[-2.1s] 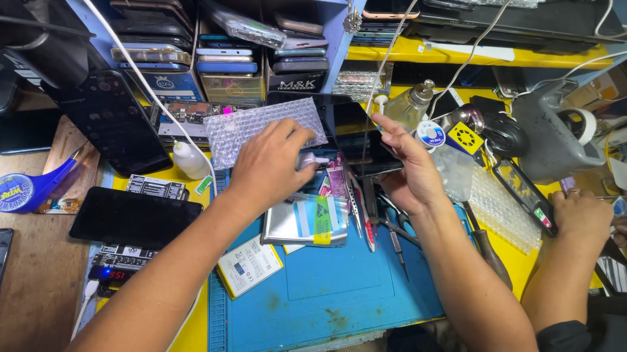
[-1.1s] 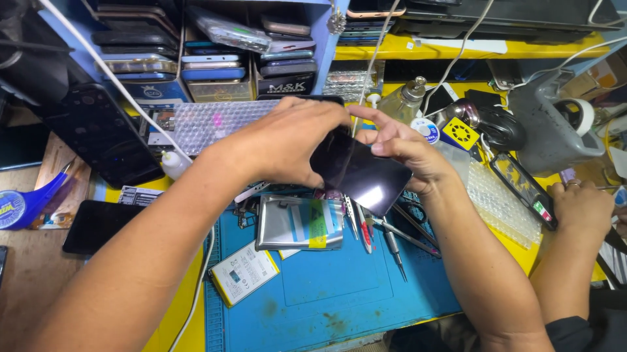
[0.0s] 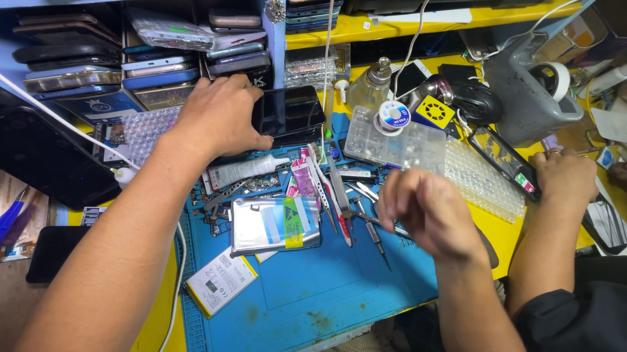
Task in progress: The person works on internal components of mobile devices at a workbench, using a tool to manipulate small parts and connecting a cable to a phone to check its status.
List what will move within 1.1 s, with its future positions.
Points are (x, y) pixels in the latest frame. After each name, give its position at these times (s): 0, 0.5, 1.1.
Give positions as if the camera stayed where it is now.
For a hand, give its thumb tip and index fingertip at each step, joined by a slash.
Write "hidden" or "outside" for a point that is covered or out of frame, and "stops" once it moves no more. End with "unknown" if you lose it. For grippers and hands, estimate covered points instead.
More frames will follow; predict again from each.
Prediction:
left hand: (274, 143)/(258, 96) (283, 138)/(276, 92) (253, 314)/(252, 313)
right hand: (427, 177)/(400, 211) (398, 313)/(382, 323) (370, 288)/(374, 278)

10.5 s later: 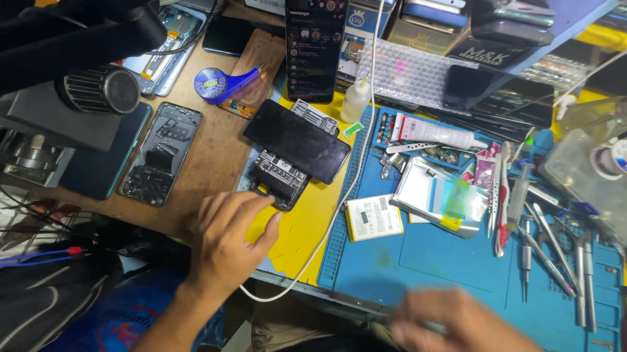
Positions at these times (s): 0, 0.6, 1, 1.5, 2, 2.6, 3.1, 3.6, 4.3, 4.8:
black POCO phone with open back: (297, 141) (285, 137) (291, 125) (431, 175) (497, 168) (454, 218) (465, 240) (475, 242) (486, 253) (486, 252)
black and white battery activation board: (286, 166) (274, 175) (279, 165) (282, 176) stops
left hand: (279, 212)/(272, 199) (295, 203)/(256, 160) (290, 204)/(246, 163) (327, 254)/(326, 263) outside (449, 217)/(446, 205) (459, 243)/(458, 227) (465, 249)/(450, 247) (470, 268)/(453, 258) (469, 267)/(456, 258)
right hand: (383, 306)/(378, 301) (290, 170)/(296, 123) (304, 165)/(306, 117) (456, 183)/(421, 158) (500, 189)/(487, 160) (472, 238)/(459, 213) (498, 253)/(476, 235) (495, 256)/(487, 237) (494, 263)/(497, 255) (496, 259)/(500, 254)

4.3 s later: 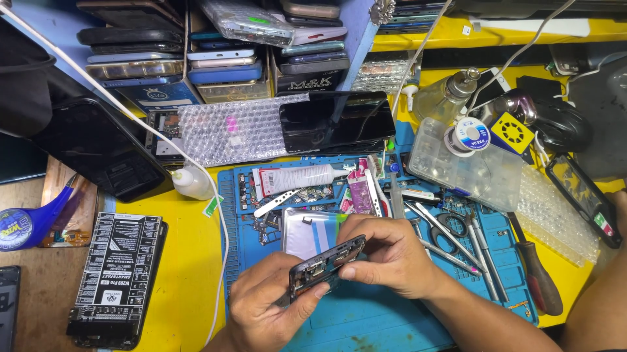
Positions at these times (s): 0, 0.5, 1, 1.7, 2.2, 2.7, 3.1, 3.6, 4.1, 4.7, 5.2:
black POCO phone with open back: (325, 269) (324, 268) (308, 235) outside outside (124, 327) (266, 140) (328, 139) (329, 137) (322, 138) (317, 140)
white charging cable: (216, 191) (216, 191) (216, 191) (216, 191) (211, 181) (254, 214) (335, 209) (338, 219) (348, 224) stops
left hand: (324, 285)/(310, 279) (323, 284)/(313, 278) (261, 269)/(278, 225) outside outside (171, 338)/outside (294, 168)/(303, 150) (353, 161)/(357, 143) (344, 147)/(351, 150) (348, 153)/(347, 145) (346, 162)/(343, 141)
right hand: (341, 271)/(346, 259) (340, 267)/(345, 259) (321, 263)/(311, 247) (254, 322)/(242, 331) outside/(227, 342) outside (404, 214)/(383, 209) (381, 191)/(378, 179) (393, 189)/(385, 174) (390, 193)/(376, 181) (390, 195)/(375, 183)

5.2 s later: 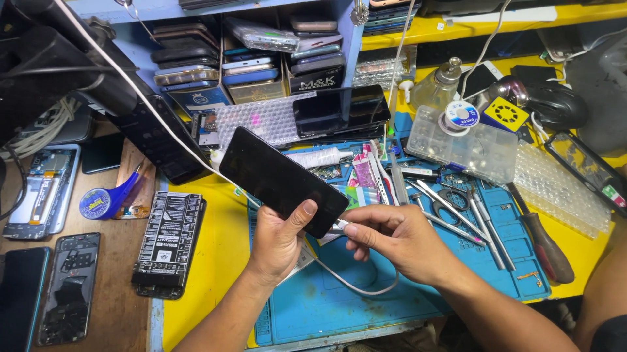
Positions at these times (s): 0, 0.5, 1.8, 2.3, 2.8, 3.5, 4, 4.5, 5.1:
black POCO phone with open back: (284, 182) (279, 183) (265, 205) (266, 208) (263, 208) (258, 209) (257, 205) (266, 211) (273, 215)
white charging cable: (318, 262) (317, 265) (283, 291) (287, 292) (285, 293) (280, 298) (279, 298) (284, 313) (291, 317)
left hand: (311, 200)/(310, 181) (316, 204)/(312, 187) (311, 219)/(318, 219) (312, 222)/(316, 217) (307, 220)/(314, 216) (303, 217)/(310, 219) (300, 213)/(304, 204) (310, 223)/(313, 216) (317, 231)/(319, 221)
right hand: (349, 231)/(338, 220) (345, 228)/(336, 222) (334, 229)/(332, 218) (333, 232)/(332, 221) (343, 224)/(339, 208) (353, 214)/(349, 207) (355, 213)/(353, 208) (338, 237)/(339, 222) (331, 244)/(334, 231)

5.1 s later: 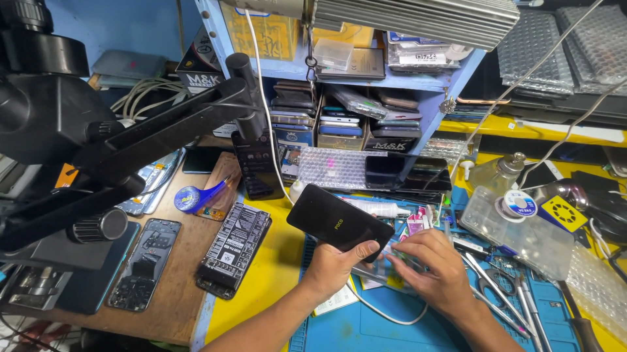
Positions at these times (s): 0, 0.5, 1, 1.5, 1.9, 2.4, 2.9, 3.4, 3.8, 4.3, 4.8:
black POCO phone with open back: (340, 223) (342, 226) (338, 225) (331, 223) (333, 224) (334, 223) (334, 223) (334, 229) (331, 233) (327, 236) (325, 233)
white charging cable: (359, 298) (364, 293) (368, 283) (353, 291) (350, 294) (352, 296) (350, 293) (351, 303) (359, 304) stops
left hand: (377, 245)/(377, 239) (376, 253)/(382, 256) (374, 250)/(380, 255) (364, 244)/(375, 246) (362, 243)/(376, 239) (366, 242)/(378, 240) (366, 241)/(378, 231) (366, 249)/(377, 247) (367, 256)/(380, 255) (365, 257)/(378, 253) (357, 251)/(371, 247)
right hand: (387, 260)/(394, 247) (392, 255)/(399, 246) (402, 246)/(405, 241) (399, 246)/(399, 241) (397, 249)/(397, 243) (399, 247)/(398, 242) (400, 247)/(400, 239) (403, 252)/(403, 250) (410, 253)/(409, 250) stops

